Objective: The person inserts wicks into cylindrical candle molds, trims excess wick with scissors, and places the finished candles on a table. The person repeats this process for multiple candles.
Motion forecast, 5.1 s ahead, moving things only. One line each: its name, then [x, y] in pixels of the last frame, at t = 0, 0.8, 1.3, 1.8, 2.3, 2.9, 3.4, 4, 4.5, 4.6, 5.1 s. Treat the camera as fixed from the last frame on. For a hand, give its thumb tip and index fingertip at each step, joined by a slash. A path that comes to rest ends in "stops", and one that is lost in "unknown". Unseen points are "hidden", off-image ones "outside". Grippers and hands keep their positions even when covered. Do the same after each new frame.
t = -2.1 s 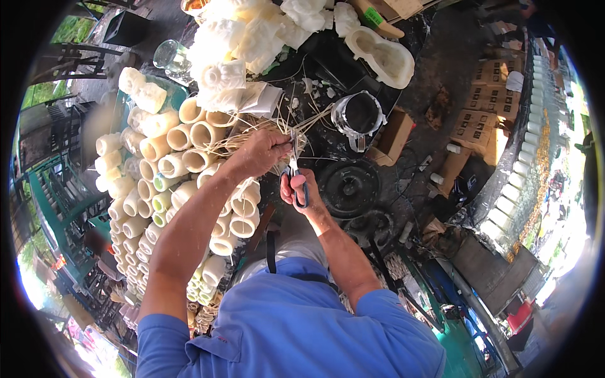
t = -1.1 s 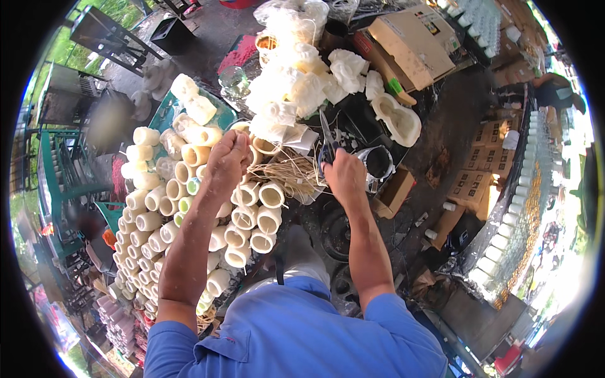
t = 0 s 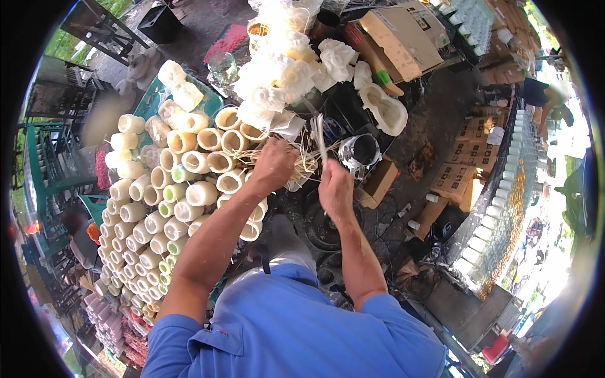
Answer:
bundle of long wick strands: [320, 139] [313, 118] [313, 118] [313, 118] [313, 118] hidden hidden hidden hidden hidden hidden
small bunch of cut wicks: hidden hidden [284, 177] [273, 191] [214, 272] [220, 304] [214, 303] [206, 312] [214, 316] [213, 314] [175, 312]
white cylindrical candle mold: hidden hidden hidden hidden [201, 275] [201, 275] [201, 275] [205, 279] [189, 298] [190, 293] [187, 316]
single waxed wick: hidden hidden hidden hidden hidden [229, 305] [223, 307] [209, 304] [195, 301] [207, 301] [199, 342]
left hand: [298, 148]/[287, 154] [300, 161]/[294, 160] [284, 184]/[273, 194] [268, 218]/[267, 203] [218, 281]/[227, 275] [228, 313]/[232, 316] [223, 315]/[227, 317] [223, 318]/[215, 315] [195, 298]/[197, 290] [194, 297]/[196, 287] [200, 321]/[174, 308]
right hand: [324, 166]/[322, 167] [320, 175]/[313, 175] [295, 167]/[284, 169] [265, 202]/[261, 205] [214, 257]/[212, 248] [232, 298]/[225, 297] [230, 304]/[226, 301] [211, 282]/[210, 279] [193, 303]/[196, 300] [199, 300]/[202, 296] [193, 338]/[188, 335]

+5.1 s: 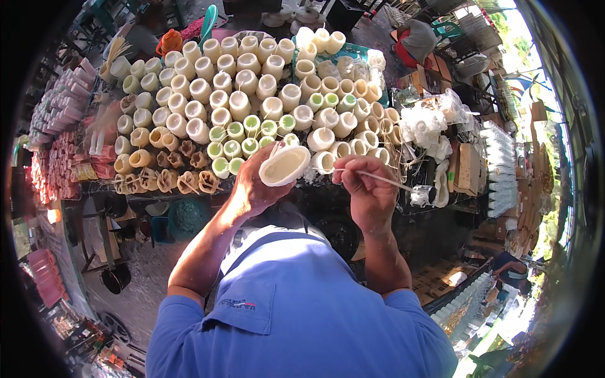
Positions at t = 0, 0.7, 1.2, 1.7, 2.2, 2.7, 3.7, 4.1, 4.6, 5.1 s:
small bunch of cut wicks: [275, 149] [291, 158] [301, 163] [289, 163] [293, 164] [299, 158] [292, 145] [282, 164] [288, 167] [303, 166]
white cylindrical candle mold: [285, 165] [318, 138] [319, 170] [320, 171] [317, 173] [317, 171] [310, 169] [312, 172] stops
single waxed wick: [374, 177] [369, 146] [365, 151] [382, 171] [370, 168] [374, 156] [366, 119] [337, 166] [327, 175] [329, 172]
left hand: [292, 183]/[284, 146] [317, 162]/[304, 167] [320, 187]/[319, 157] [320, 191]/[319, 167] [318, 192]/[318, 169] [319, 193]/[319, 159] [312, 185]/[310, 150] [315, 184]/[312, 164] [313, 190]/[311, 163] [313, 192]/[312, 156]
right hand: [344, 174]/[347, 166] [346, 132]/[351, 130] [339, 147]/[341, 145] [353, 168]/[355, 160] [338, 169]/[341, 160] [337, 164]/[340, 159] [362, 126]/[357, 118] [344, 170]/[340, 163] [334, 178]/[335, 175] [336, 178]/[334, 174]

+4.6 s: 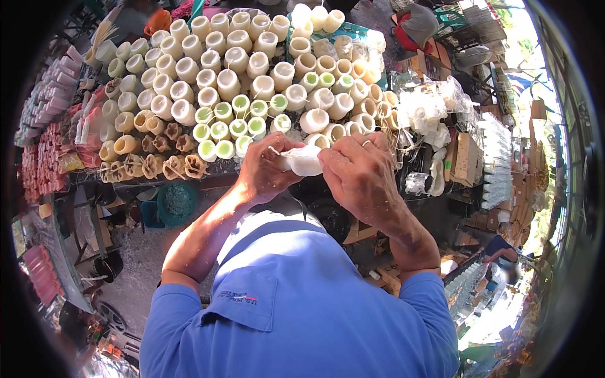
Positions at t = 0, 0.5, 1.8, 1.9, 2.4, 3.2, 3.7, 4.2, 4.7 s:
small bunch of cut wicks: [278, 152] [295, 151] [309, 146] [312, 144] [296, 128] [267, 99] [303, 105] [288, 98] [296, 87]
white cylindrical candle mold: [303, 161] [304, 161] [313, 154] [315, 154] [288, 109] [313, 126] [342, 124] [362, 32] [348, 24]
left hand: [305, 177]/[303, 148] [305, 180]/[304, 141] [314, 174]/[320, 133] [317, 175]/[323, 134] [263, 89]/[283, 87] [302, 112]/[297, 97] [330, 111]/[324, 102] [307, 102]/[299, 96] [298, 93]/[302, 98]
right hand: [328, 166]/[329, 163] [331, 166]/[328, 162] [340, 155]/[340, 154] [338, 155]/[339, 154] [340, 150]/[347, 141] [322, 162]/[318, 149] [339, 134]/[348, 118] [361, 29]/[369, 30] [343, 31]/[350, 30]

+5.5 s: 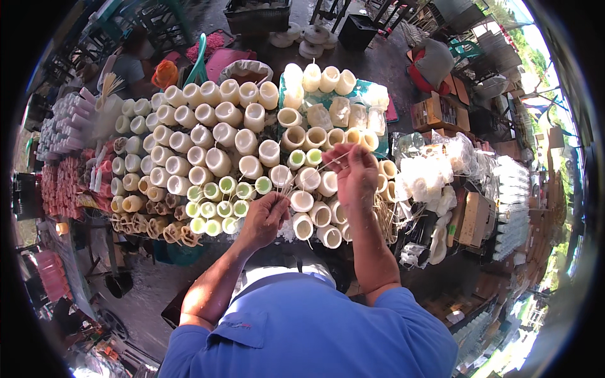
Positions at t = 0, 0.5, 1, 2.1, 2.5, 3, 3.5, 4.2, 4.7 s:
small bunch of cut wicks: [285, 192] [259, 212] [274, 179] [237, 255] [242, 253] [256, 248] [258, 247] [268, 242] [273, 243]
white cylindrical candle mold: [320, 117] [316, 114] [307, 166] [256, 263] [258, 262] [261, 261] [260, 262] [268, 260] [267, 259]
single waxed wick: [337, 158] hidden hidden [269, 264] [259, 259] hidden hidden hidden hidden
left hand: [285, 201]/[287, 208] [276, 216]/[272, 220] [298, 209]/[276, 173] [257, 272]/[251, 259] [261, 271]/[251, 260] [266, 270]/[261, 254] [270, 280]/[266, 252] [274, 274]/[273, 243] [277, 270]/[275, 238]
right hand: [355, 145]/[346, 144] [309, 119]/[319, 109] [295, 176]/[324, 147] [277, 269]/[269, 257] [270, 267]/[270, 267] [268, 268]/[269, 265] [276, 268]/[277, 265] [290, 265]/[286, 263] [285, 265]/[286, 259]

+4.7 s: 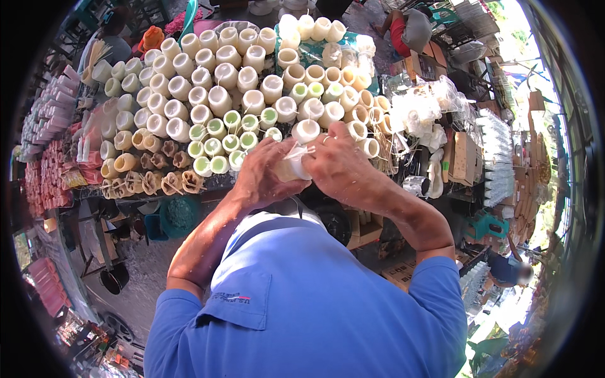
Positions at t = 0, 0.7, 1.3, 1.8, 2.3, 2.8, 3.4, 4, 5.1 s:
small bunch of cut wicks: [295, 152] [246, 108] [269, 128] [289, 116] [254, 129] [266, 131] [289, 94] [284, 126] [271, 166]
white cylindrical candle mold: [294, 163] [295, 128] [307, 146] [335, 114] [313, 43] stops
white cylindrical candle mold: [332, 54] [332, 54] [332, 54] [332, 54] [332, 54] [330, 57] [326, 87] [294, 140] [293, 170]
left hand: [301, 183]/[296, 147] [266, 112]/[282, 108] [294, 133]/[292, 121] [312, 121]/[302, 111] [274, 134]/[269, 129] [285, 136]/[279, 133] [324, 119]/[296, 96] [305, 161]/[292, 124] [293, 187]/[291, 155]
right hand: [313, 169]/[312, 164] [299, 143]/[304, 132] [323, 182]/[324, 160] [334, 123]/[341, 109] [305, 44]/[316, 40] [325, 57]/[332, 56] [324, 101]/[340, 79] [297, 132]/[298, 124] [325, 170]/[317, 163]

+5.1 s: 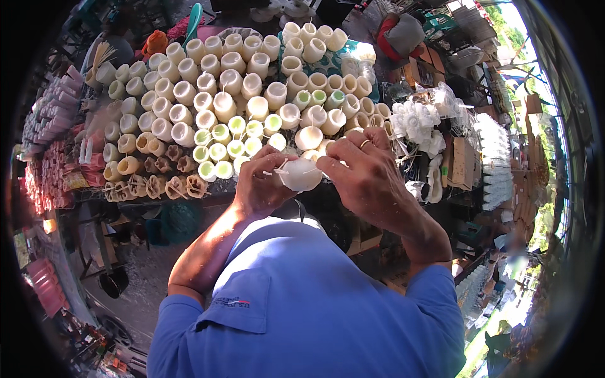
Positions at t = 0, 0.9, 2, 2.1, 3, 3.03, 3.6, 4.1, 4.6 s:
small bunch of cut wicks: [278, 171] [291, 169] [306, 159] [310, 159] [291, 164] [292, 164] [296, 164] [304, 168] [307, 167]
white cylindrical candle mold: [300, 175] [306, 176] [315, 187] [318, 185] [308, 176] stops
single waxed wick: [319, 168] hidden [383, 104] [382, 105] [355, 164] [355, 163] [356, 158] [341, 149] [338, 145]
left hand: [300, 192]/[298, 160] [308, 192]/[309, 157] [316, 210]/[322, 169] [317, 209]/[325, 168] [303, 190]/[308, 161] [304, 190]/[308, 161] [306, 192]/[313, 155] [310, 196]/[316, 153] [312, 195]/[319, 151]
right hand: [332, 174]/[325, 167] [331, 174]/[326, 171] [389, 109]/[376, 116] [384, 112]/[374, 121] [329, 171]/[332, 170] [330, 171]/[332, 169] [326, 172]/[327, 170] [330, 170]/[334, 160] [327, 169]/[328, 165]

